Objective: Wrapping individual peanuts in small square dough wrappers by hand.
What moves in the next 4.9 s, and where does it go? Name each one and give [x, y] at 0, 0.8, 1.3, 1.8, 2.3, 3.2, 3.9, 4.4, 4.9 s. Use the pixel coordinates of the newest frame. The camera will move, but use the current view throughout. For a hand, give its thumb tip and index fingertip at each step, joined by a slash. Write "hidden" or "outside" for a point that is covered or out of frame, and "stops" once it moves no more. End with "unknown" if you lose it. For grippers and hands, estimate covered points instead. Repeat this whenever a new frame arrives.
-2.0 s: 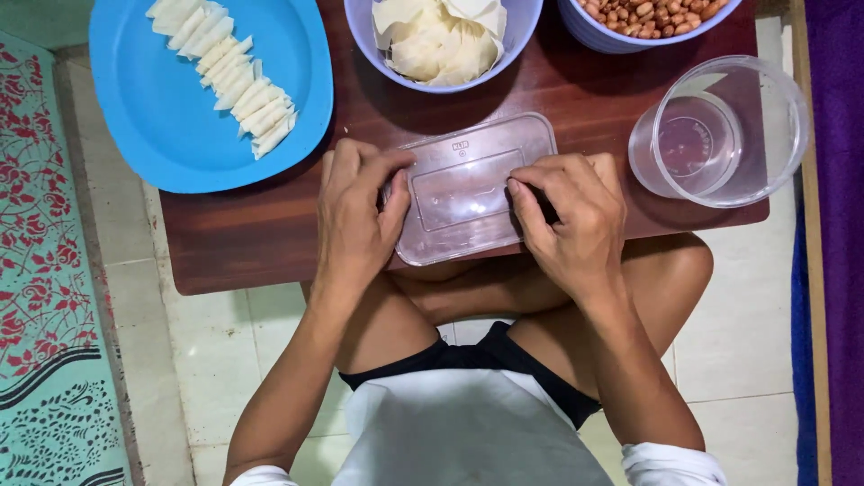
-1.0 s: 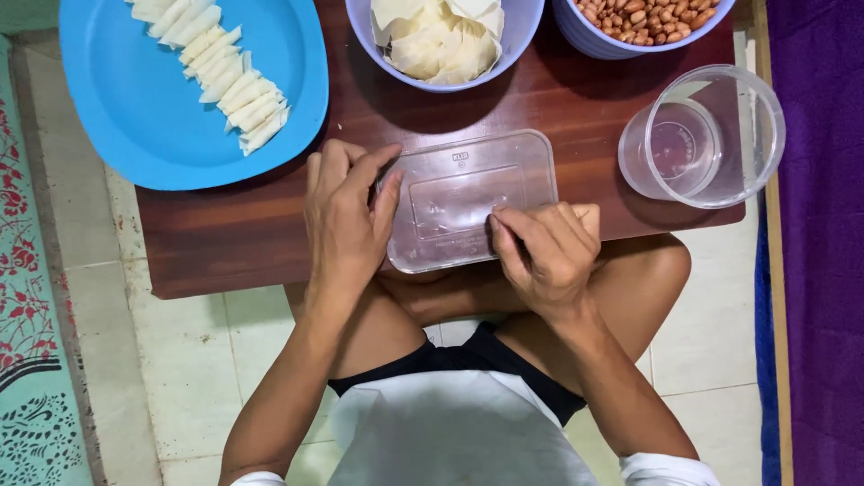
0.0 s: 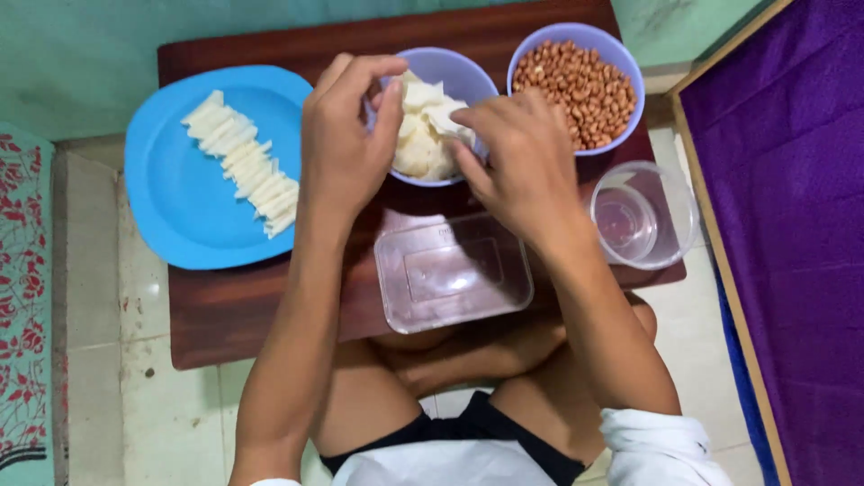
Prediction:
thin square dough wrapper: hidden [440, 96] [484, 80] [463, 77] [440, 106] [430, 113] [434, 127] [434, 129] [431, 134]
left hand: [398, 91]/[402, 69] [417, 81]/[430, 70] [394, 74]/[409, 67] [388, 111]/[417, 106] [432, 101]/[425, 89] [414, 88]/[402, 135] [413, 91]/[406, 145] [418, 93]/[405, 135] [418, 96]/[402, 144]
right hand: [451, 143]/[459, 116] [450, 92]/[444, 66] [512, 56]/[512, 56] [476, 99]/[471, 110] [466, 101]/[447, 131] [445, 99]/[441, 95] [445, 94]/[433, 106] [441, 98]/[436, 113] [435, 108]/[447, 141]

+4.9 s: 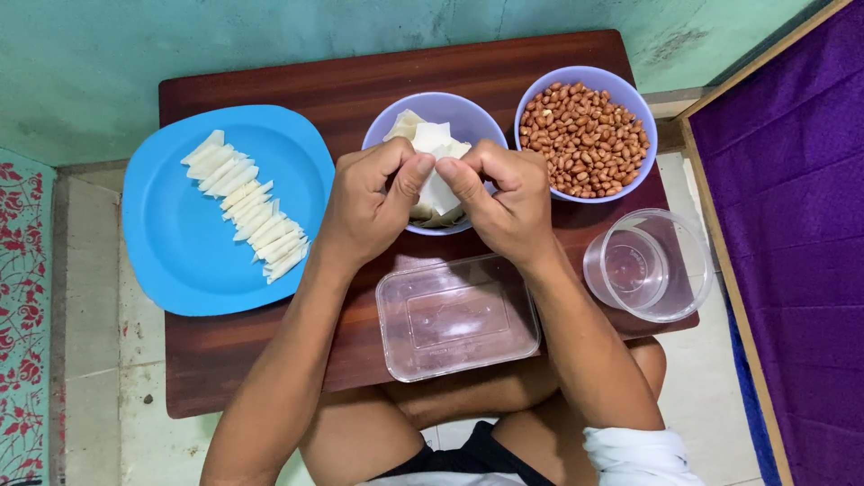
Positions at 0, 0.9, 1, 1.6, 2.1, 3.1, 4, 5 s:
thin square dough wrapper: [439, 186] [464, 157] [465, 154] [455, 158] [453, 161] [448, 165] [437, 168] [433, 160]
left hand: [427, 153]/[411, 196] [398, 173]/[408, 154] [405, 169]/[413, 168] [411, 156]/[430, 165] [406, 152]/[428, 174] [427, 151]/[427, 111] [419, 143]/[415, 171] [431, 150]/[396, 198]
right hand: [443, 163]/[454, 192] [489, 123]/[489, 173] [490, 118]/[479, 155] [472, 127]/[461, 143] [472, 126]/[461, 142] [462, 138]/[460, 149] [453, 147]/[444, 165] [461, 142]/[453, 133]

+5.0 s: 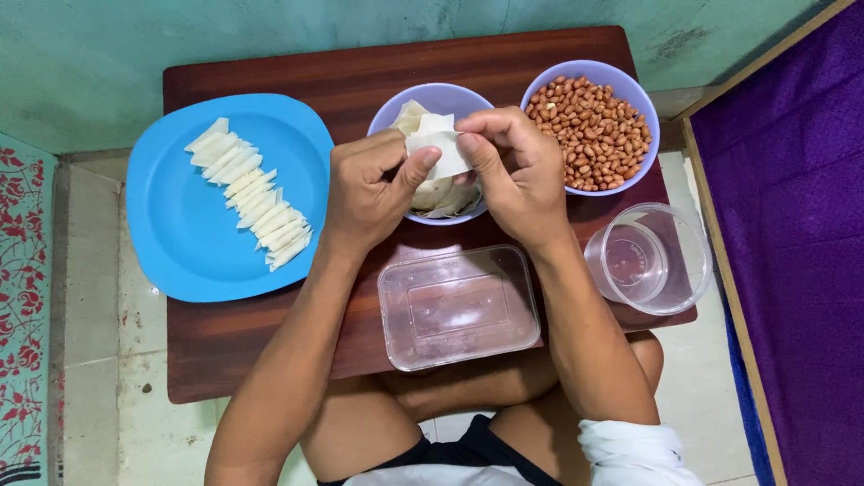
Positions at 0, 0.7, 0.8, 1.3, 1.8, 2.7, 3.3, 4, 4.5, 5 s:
left hand: [438, 142]/[401, 190] [419, 124]/[444, 154] [401, 116]/[447, 111] [435, 173]/[417, 109] [427, 160]/[430, 150] [423, 155]/[427, 142] [431, 164]/[426, 128] [424, 153]/[426, 143] [421, 153]/[426, 145] [429, 160]/[432, 152]
right hand: [467, 136]/[460, 126] [469, 142]/[460, 125] [470, 146]/[461, 135] [452, 166]/[465, 105] [458, 161]/[451, 147] [456, 153]/[449, 141] [455, 150]/[451, 136] [444, 159]/[441, 149] [448, 156]/[446, 143] [445, 159]/[443, 150]

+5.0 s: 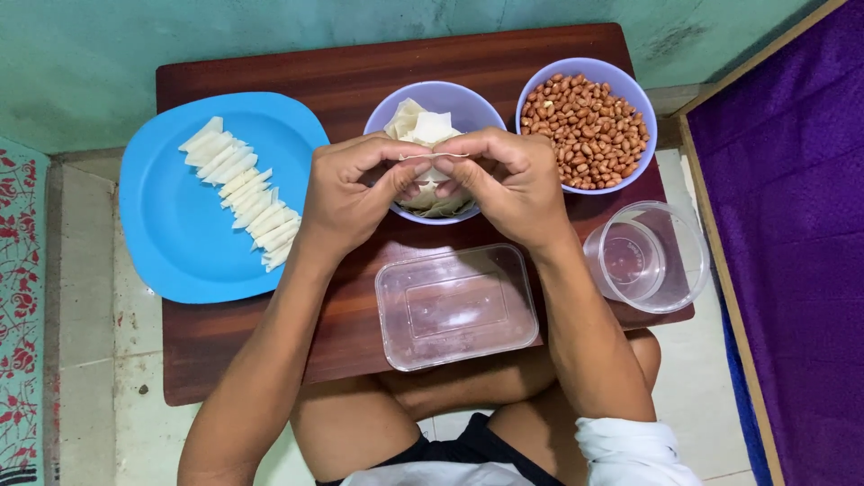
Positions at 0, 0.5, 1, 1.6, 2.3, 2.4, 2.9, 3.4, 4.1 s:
left hand: [425, 161]/[428, 154] [425, 163]/[422, 164] [425, 168]/[420, 161] [409, 155]/[421, 146] [409, 160]/[426, 150] [408, 160]/[425, 151] [408, 160]/[421, 158] [421, 165]/[427, 147] [403, 144]/[409, 139]
right hand: [441, 161]/[439, 151] [437, 162]/[435, 154] [439, 162]/[435, 156] [461, 153]/[451, 146] [462, 152]/[451, 161] [463, 151]/[451, 156] [460, 152]/[450, 155] [446, 156]/[439, 152] [473, 141]/[468, 134]

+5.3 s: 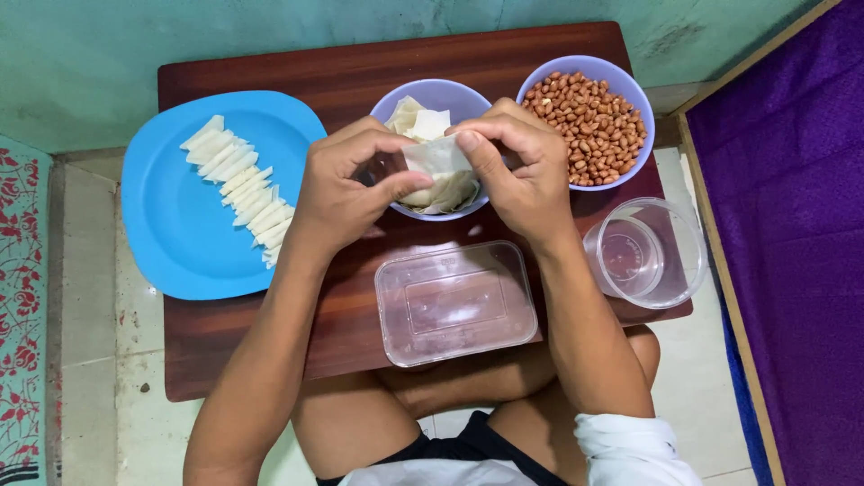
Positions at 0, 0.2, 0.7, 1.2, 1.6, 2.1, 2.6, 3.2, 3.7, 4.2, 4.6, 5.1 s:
thin square dough wrapper: [436, 157] [437, 148] [439, 139] [434, 151] [434, 146] [432, 145] [434, 151] [429, 155] [430, 159] [430, 156] [430, 167] [435, 173]
left hand: [430, 172]/[418, 151] [422, 159]/[417, 162] [419, 149]/[414, 157] [422, 159]/[422, 160] [421, 161]/[425, 155] [418, 152]/[417, 145] [434, 173]/[422, 148] [425, 161]/[420, 166] [427, 171]/[412, 184] [413, 151]/[410, 177] [421, 161]/[409, 183] [427, 166]/[414, 180]
right hand: [461, 135]/[448, 133] [464, 127]/[451, 127] [478, 117]/[469, 126] [469, 133]/[461, 143] [468, 132]/[457, 128] [468, 136]/[463, 138] [470, 134]/[466, 140] [442, 149]/[438, 151] [448, 146]/[440, 155] [443, 154]/[442, 160] [441, 155]/[438, 164] [439, 158]/[439, 168]

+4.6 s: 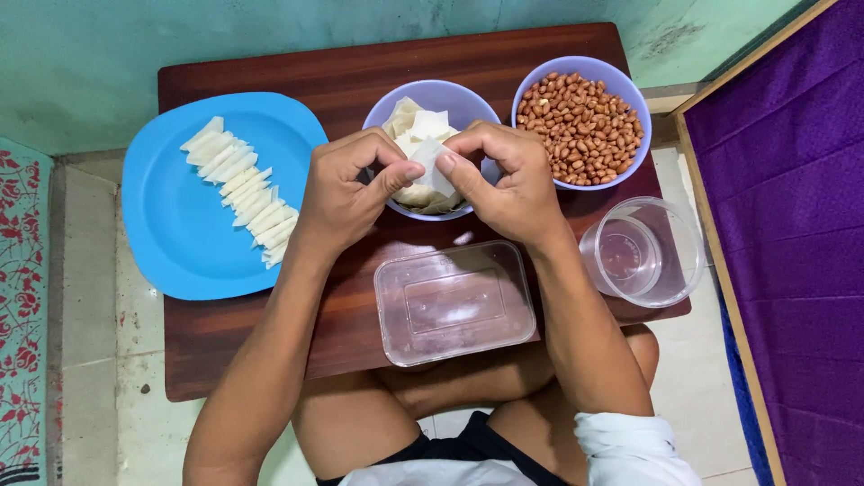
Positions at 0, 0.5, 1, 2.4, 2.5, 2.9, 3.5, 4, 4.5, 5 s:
thin square dough wrapper: [431, 166] [435, 172] [435, 172] [436, 173] [433, 177] [423, 171] [417, 168] [409, 171] [433, 146] [435, 150]
left hand: [421, 161]/[410, 183] [427, 166]/[414, 179] [428, 169]/[418, 175] [428, 167]/[420, 171] [430, 165]/[420, 174] [421, 156]/[413, 165] [406, 145]/[414, 165] [430, 171]/[426, 167] [421, 157]/[416, 164] [409, 144]/[413, 169]
right hand: [441, 154]/[439, 163] [439, 157]/[440, 168] [437, 157]/[437, 164] [445, 147]/[433, 159] [440, 153]/[434, 166] [436, 160]/[435, 172] [437, 154]/[433, 164] [442, 152]/[437, 162] [472, 133]/[465, 148] [447, 164]/[446, 139]

